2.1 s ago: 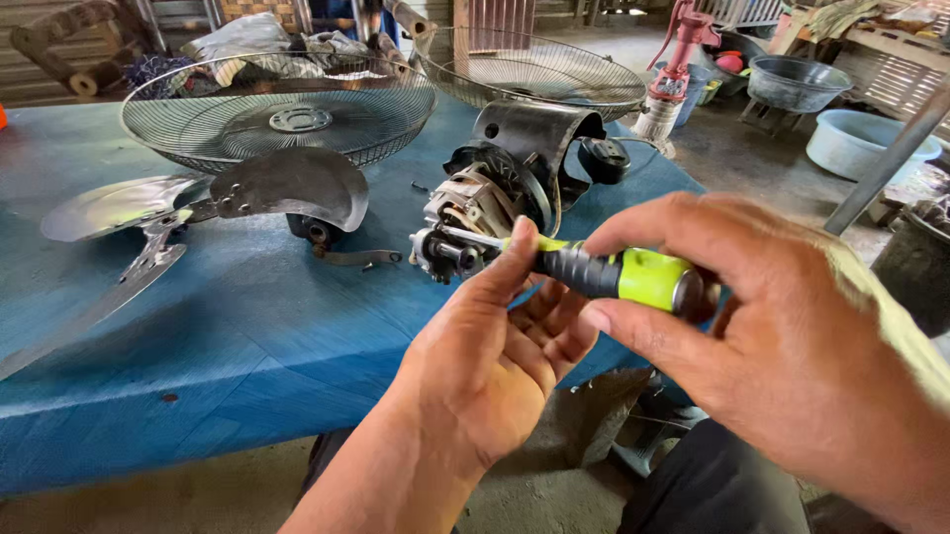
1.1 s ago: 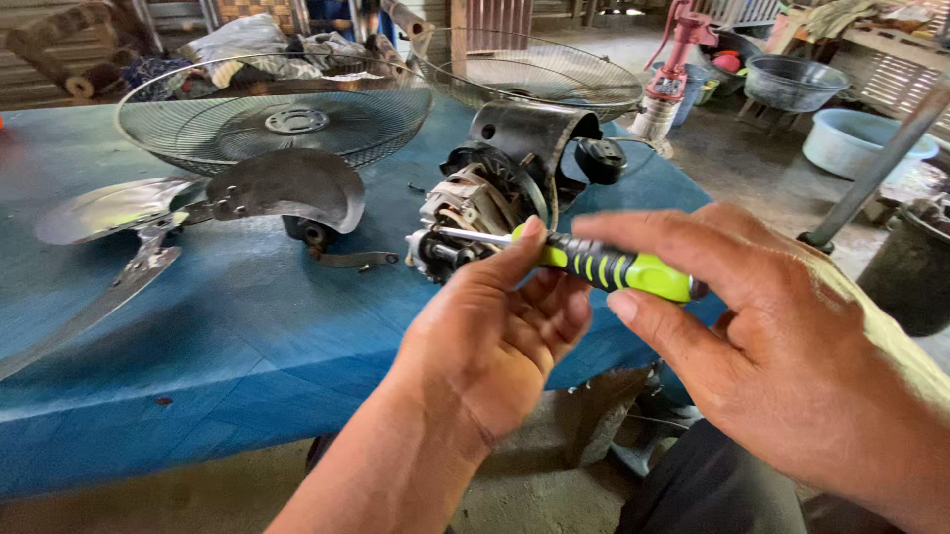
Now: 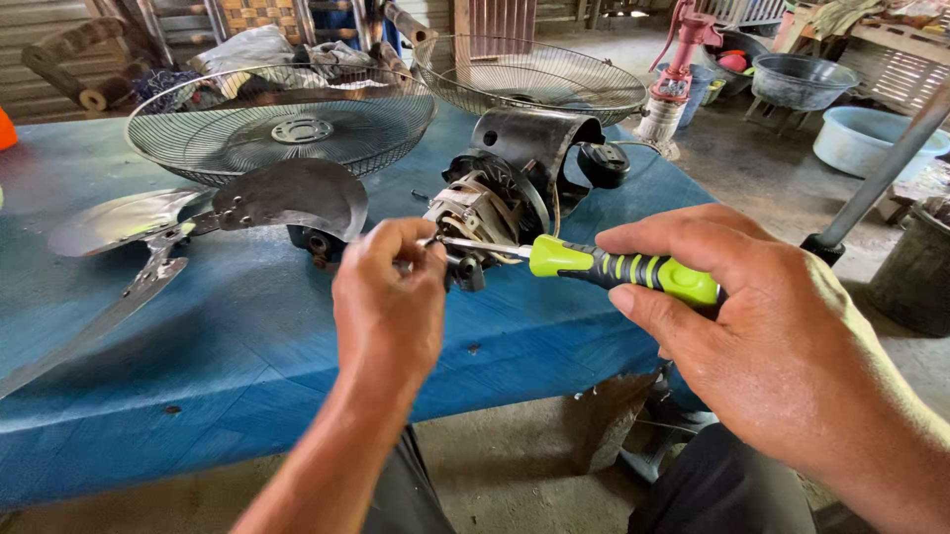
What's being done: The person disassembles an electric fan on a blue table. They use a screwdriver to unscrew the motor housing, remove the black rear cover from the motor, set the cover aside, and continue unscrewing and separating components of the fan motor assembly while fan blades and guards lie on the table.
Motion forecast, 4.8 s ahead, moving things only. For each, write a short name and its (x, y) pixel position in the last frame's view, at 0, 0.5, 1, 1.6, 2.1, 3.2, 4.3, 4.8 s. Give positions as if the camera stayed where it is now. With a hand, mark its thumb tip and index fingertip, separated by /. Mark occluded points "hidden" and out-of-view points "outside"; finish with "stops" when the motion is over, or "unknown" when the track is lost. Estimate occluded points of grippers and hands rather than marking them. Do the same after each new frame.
green and black screwdriver: (582, 263) (625, 256) (651, 250) (664, 263) (665, 269) (662, 280) (659, 289) (658, 299)
small screw: (432, 240) (453, 224) hidden hidden hidden hidden (299, 284) (299, 284)
left hand: (437, 248)/(432, 231) (440, 248)/(444, 226) (376, 213)/(381, 209) (346, 270)/(351, 262) (307, 284)/(302, 266) (326, 269)/(309, 262) (470, 266)/(464, 290) (428, 263)/(404, 201)
right hand: (622, 302)/(607, 250) (682, 289)/(668, 241) (732, 278)/(707, 241) (778, 275)/(737, 262) (779, 281)/(739, 271) (776, 294)/(739, 287) (765, 305)/(727, 301) (767, 310)/(710, 331)

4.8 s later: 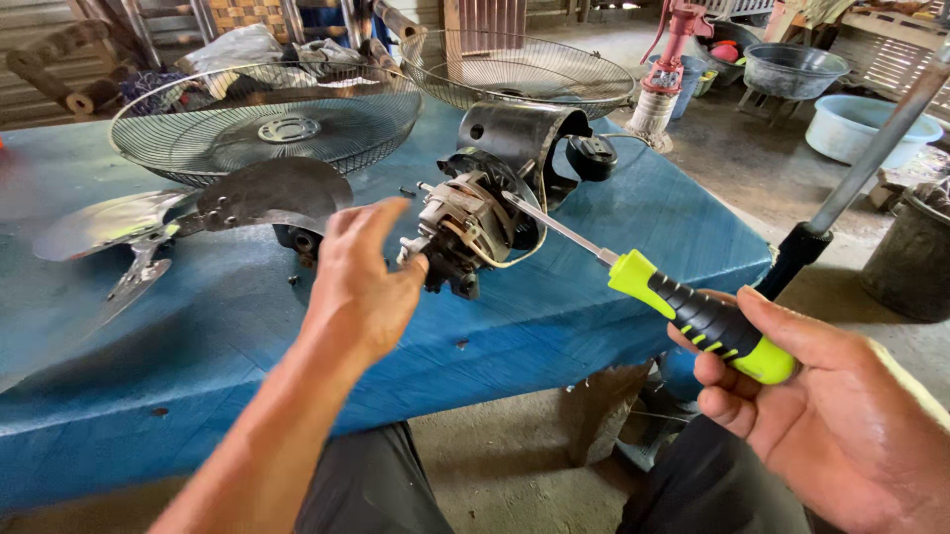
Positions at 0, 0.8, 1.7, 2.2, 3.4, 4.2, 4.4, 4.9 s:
green and black screwdriver: (650, 286) (634, 311) (526, 134) (542, 126) (526, 126) (512, 160) (513, 163) (550, 202)
fan motor assembly: (472, 221) (455, 183) (457, 168) (461, 162) (466, 157) (455, 165) (456, 166) (451, 176)
left hand: (420, 255)/(395, 193) (431, 233)/(420, 227) (439, 183)/(431, 198) (443, 179)/(433, 193) (450, 132)/(432, 165) (471, 219)/(422, 127) (469, 217)/(419, 136) (456, 235)/(415, 146)
right hand: (758, 294)/(702, 317) (742, 316)/(677, 332) (475, 189)/(504, 190) (489, 171)/(518, 175) (497, 173)/(509, 155) (487, 208)/(491, 196) (487, 209)/(494, 205) (508, 256)/(519, 231)

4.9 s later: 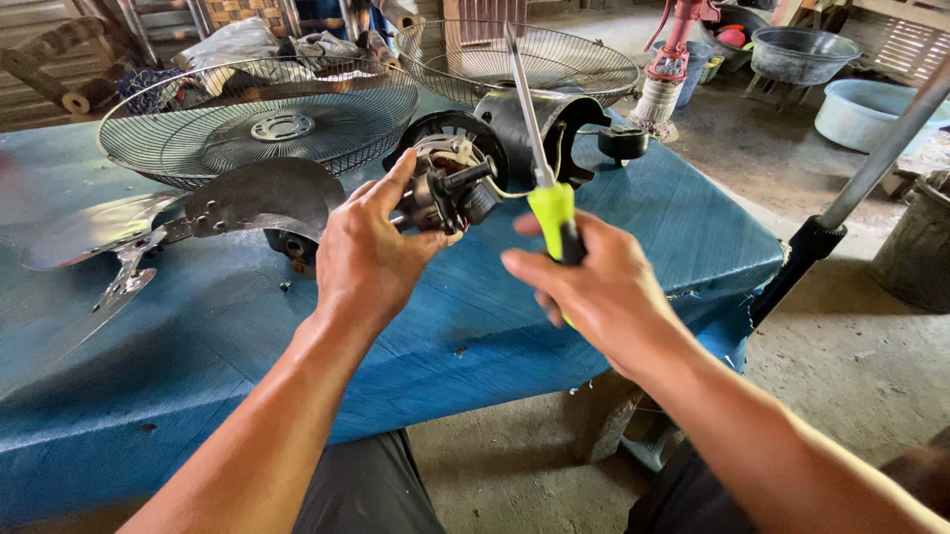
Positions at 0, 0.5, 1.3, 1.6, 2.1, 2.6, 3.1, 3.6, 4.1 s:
green and black screwdriver: (551, 205) (599, 357) (505, 166) (491, 165) (493, 166) (492, 157) (504, 163) (502, 169) (496, 184)
fan motor assembly: (445, 178) (439, 201) (433, 207) stops
left hand: (452, 240)/(407, 146) (444, 269)/(389, 215) (438, 273)/(381, 231) (438, 275)/(378, 233) (438, 277)/(382, 237) (441, 271)/(382, 245) (441, 276)/(391, 245) (438, 280)/(390, 245) (448, 263)/(397, 252)
right hand: (506, 263)/(518, 235) (615, 411)/(619, 372) (473, 218)/(502, 219) (472, 216)/(498, 214) (474, 226)/(503, 217) (471, 219)/(499, 205) (481, 221)/(505, 209) (474, 229)/(494, 216) (475, 245)/(491, 228)

